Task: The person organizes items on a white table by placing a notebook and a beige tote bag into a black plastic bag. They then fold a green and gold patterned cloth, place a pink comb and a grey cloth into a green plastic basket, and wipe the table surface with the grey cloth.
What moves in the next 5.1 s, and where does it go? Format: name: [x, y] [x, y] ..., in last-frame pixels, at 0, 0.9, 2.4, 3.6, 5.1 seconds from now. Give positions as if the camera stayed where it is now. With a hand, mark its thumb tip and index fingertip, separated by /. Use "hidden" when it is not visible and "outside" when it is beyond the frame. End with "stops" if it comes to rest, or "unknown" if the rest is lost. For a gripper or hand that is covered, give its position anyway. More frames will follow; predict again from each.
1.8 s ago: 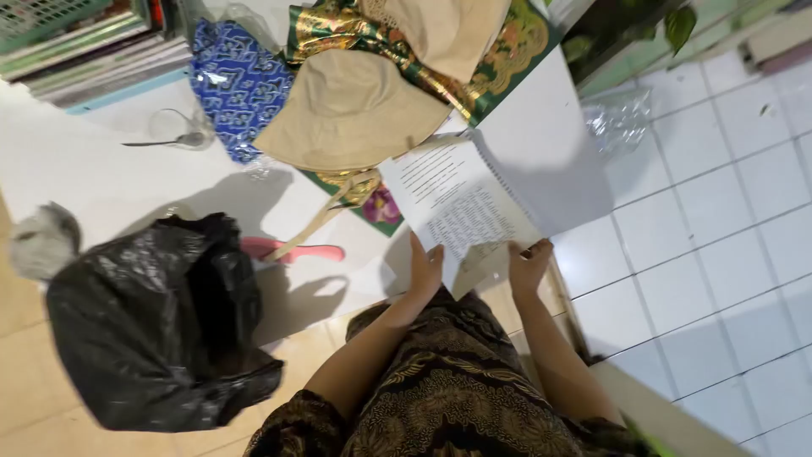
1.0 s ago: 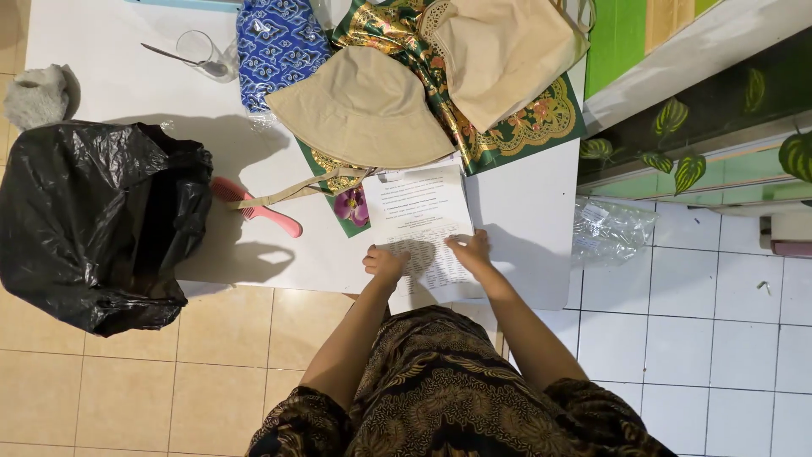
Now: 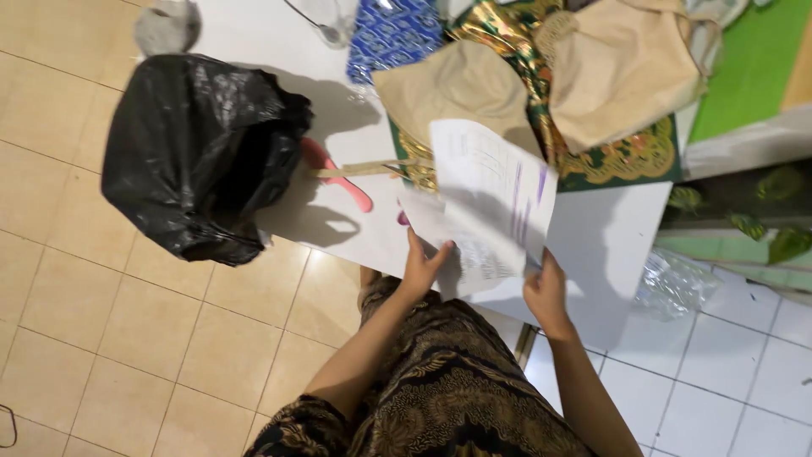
stack of white printed papers: [485, 209] [460, 249] [512, 220] [489, 267] [305, 195]
black plastic bag: [203, 155] [203, 155] [203, 155] [203, 155] [201, 185]
left hand: [451, 242]/[423, 215] [422, 230]/[414, 200] [450, 270]/[476, 226] [473, 269]/[463, 258] [251, 178]/[248, 172]
right hand: [534, 271]/[540, 238] [492, 280]/[511, 261] [531, 280]/[510, 278] [514, 279]/[502, 264] [308, 199]/[324, 203]

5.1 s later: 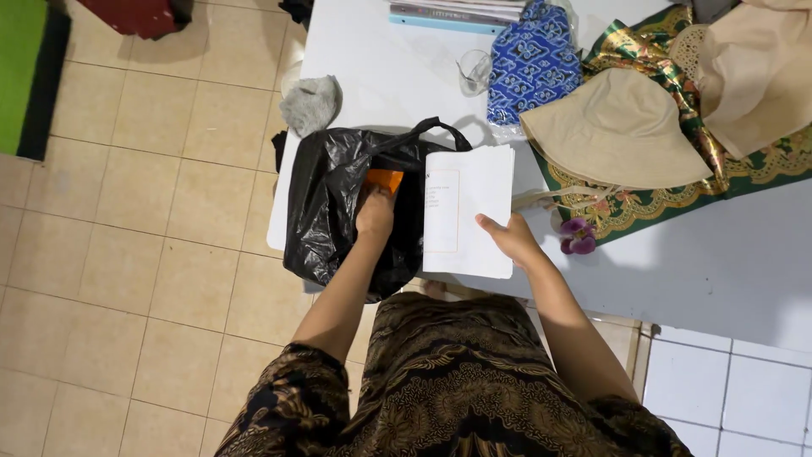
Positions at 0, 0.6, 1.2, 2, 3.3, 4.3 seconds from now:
stack of white printed papers: [468, 212] [503, 204] [506, 158] [407, 160] hidden hidden
black plastic bag: [349, 209] [371, 206] [367, 200] [318, 197] [317, 203] [313, 213]
orange plastic packet: [384, 182] [429, 212] [402, 227] [377, 231] [388, 222] hidden
left hand: [389, 196]/[383, 190] [431, 232]/[421, 228] [394, 210]/[401, 195] [390, 231]/[396, 221] [399, 233]/[402, 227] [334, 189]/[336, 177]
right hand: [479, 217]/[484, 218] [513, 210]/[517, 211] [503, 181]/[504, 181] [401, 199]/[400, 200] [370, 208]/[371, 198] [351, 192]/[355, 190]

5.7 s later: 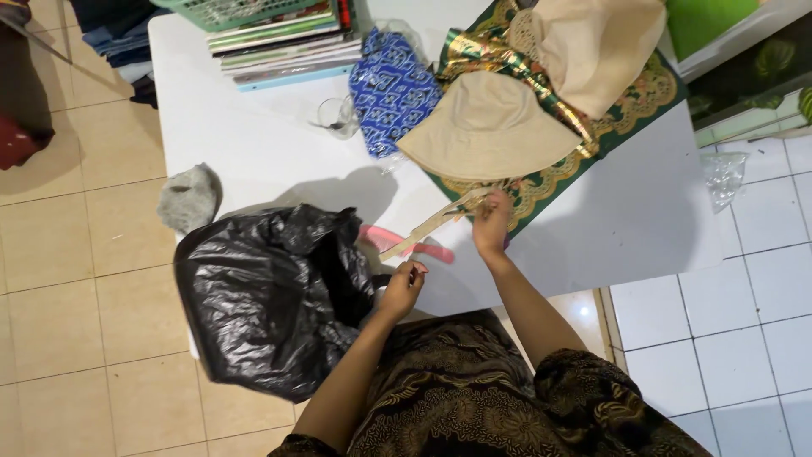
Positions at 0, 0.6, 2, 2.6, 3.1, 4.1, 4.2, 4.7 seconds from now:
beige bucket hat: [488, 127] [455, 134] outside outside outside hidden hidden hidden
left hand: [421, 275]/[422, 272] [448, 240]/[449, 237] outside outside outside [501, 238]/[497, 233] [506, 229]/[491, 225] [503, 193]/[468, 197]
right hand: [482, 206]/[491, 192] [489, 164]/[494, 164] outside outside outside [546, 219]/[555, 197] [557, 206]/[562, 184] [597, 164]/[607, 154]

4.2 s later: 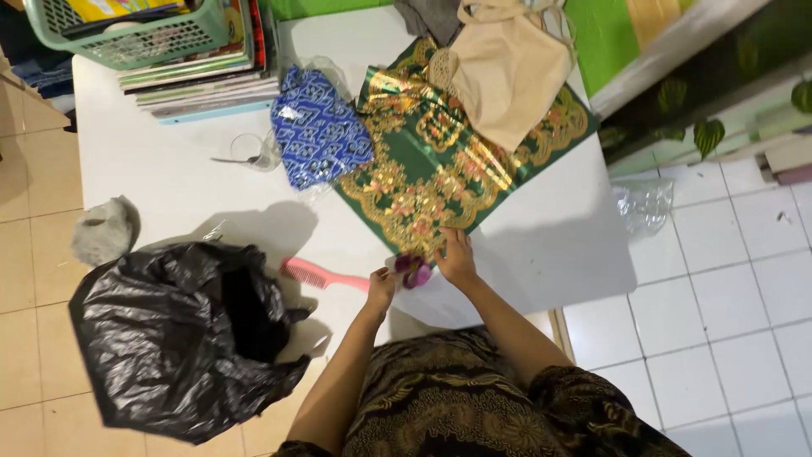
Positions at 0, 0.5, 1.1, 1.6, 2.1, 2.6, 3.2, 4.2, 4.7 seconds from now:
green and gold patterned cloth: [444, 152] [452, 147] [441, 162] [486, 178] stops
beige tote bag: [510, 76] [510, 76] [547, 107] [521, 117] [439, 228] [396, 216] [401, 209] [398, 215] [398, 215]
white paper with blue header: hidden hidden hidden outside outside [578, 10] [546, 73] [584, 120] [557, 113]
cream perforated plastic tray: [443, 69] [443, 69] [443, 69] [443, 69] [443, 69] [443, 69] [443, 69] [529, 157] [524, 110]
left hand: [396, 272]/[386, 266] [398, 232]/[362, 236] [357, 242]/[341, 238] [370, 216]/[339, 222] [392, 225]/[387, 225] [374, 231]/[332, 229] [386, 215]/[362, 198] [423, 242]/[412, 228] [397, 242]/[393, 232]
right hand: [437, 249]/[440, 227] [486, 200]/[496, 190] [487, 173]/[519, 129] [522, 160]/[521, 157] [487, 179]/[484, 176] [512, 143]/[523, 123] [492, 152]/[503, 141] [561, 166]/[565, 162] [577, 116]/[570, 105]

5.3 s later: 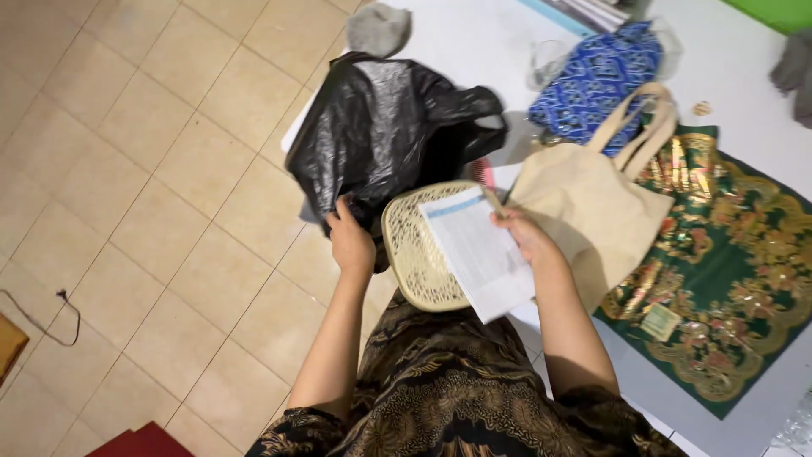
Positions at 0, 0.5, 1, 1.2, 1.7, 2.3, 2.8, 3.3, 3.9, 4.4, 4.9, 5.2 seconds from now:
black plastic bag: [383, 146] [384, 130] [387, 146] [391, 149] [392, 173] stops
beige tote bag: [590, 216] [590, 216] [590, 216] [590, 216] [589, 231] [552, 230] [551, 219] [586, 251] [748, 386] outside outside outside
white paper with blue header: [480, 251] [409, 174] hidden hidden hidden hidden hidden hidden hidden hidden hidden hidden
cream perforated plastic tray: [444, 248] [444, 125] hidden hidden hidden hidden hidden hidden hidden hidden hidden hidden
left hand: [354, 226]/[348, 200] [353, 214]/[360, 201] [412, 244]/[410, 227] [420, 248]/[411, 230] [532, 263]/[515, 231] [487, 260]/[476, 243] [490, 253]/[477, 239] [490, 226]/[489, 226] [690, 331]/[697, 316] [708, 352]/[690, 326] [734, 371]/[725, 359] [732, 338]/[718, 324]
right hand: [489, 216]/[484, 217] [461, 143]/[459, 141] [408, 153]/[396, 147] [463, 161]/[458, 155] [614, 257]/[621, 259] [553, 295]/[565, 300] [568, 277]/[573, 285] [628, 313]/[636, 301] [727, 364]/[777, 344] outside outside outside

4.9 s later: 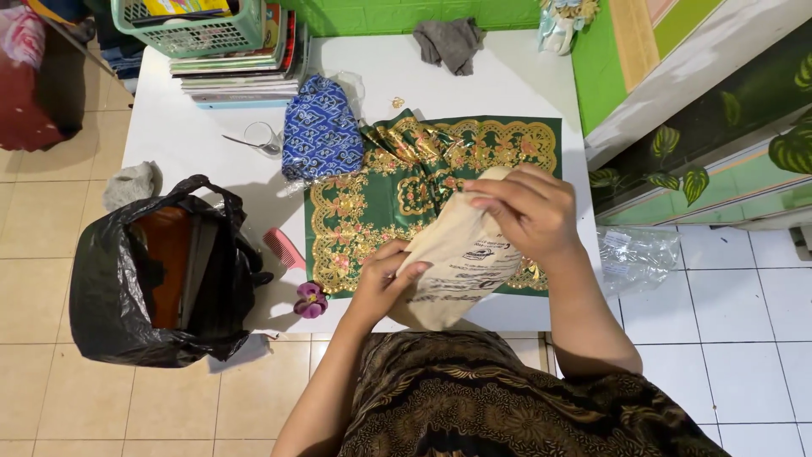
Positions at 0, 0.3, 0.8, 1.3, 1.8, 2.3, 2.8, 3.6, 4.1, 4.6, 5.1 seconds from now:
beige tote bag: [459, 260] [461, 227] [410, 225] [405, 231] [404, 249] [415, 189] [403, 243] [389, 236] [413, 222] [414, 248] [422, 244]
left hand: [424, 270]/[426, 265] [399, 249]/[400, 245] [369, 230]/[366, 214] [339, 222]/[311, 200] [369, 241]/[352, 204] [346, 222]/[275, 194] [346, 215]/[349, 209] [307, 203]/[318, 197] [352, 275]/[364, 272] [332, 259]/[338, 269] [369, 246]/[366, 220]
right hand: [472, 200]/[476, 183] [600, 178]/[552, 158] [477, 205]/[448, 207] [476, 191]/[479, 184] [455, 228]/[453, 230] [472, 209]/[468, 200] [443, 249]/[440, 228] [469, 212]/[466, 207] [487, 260]/[477, 254] [470, 247]/[475, 243] [468, 217]/[489, 196]

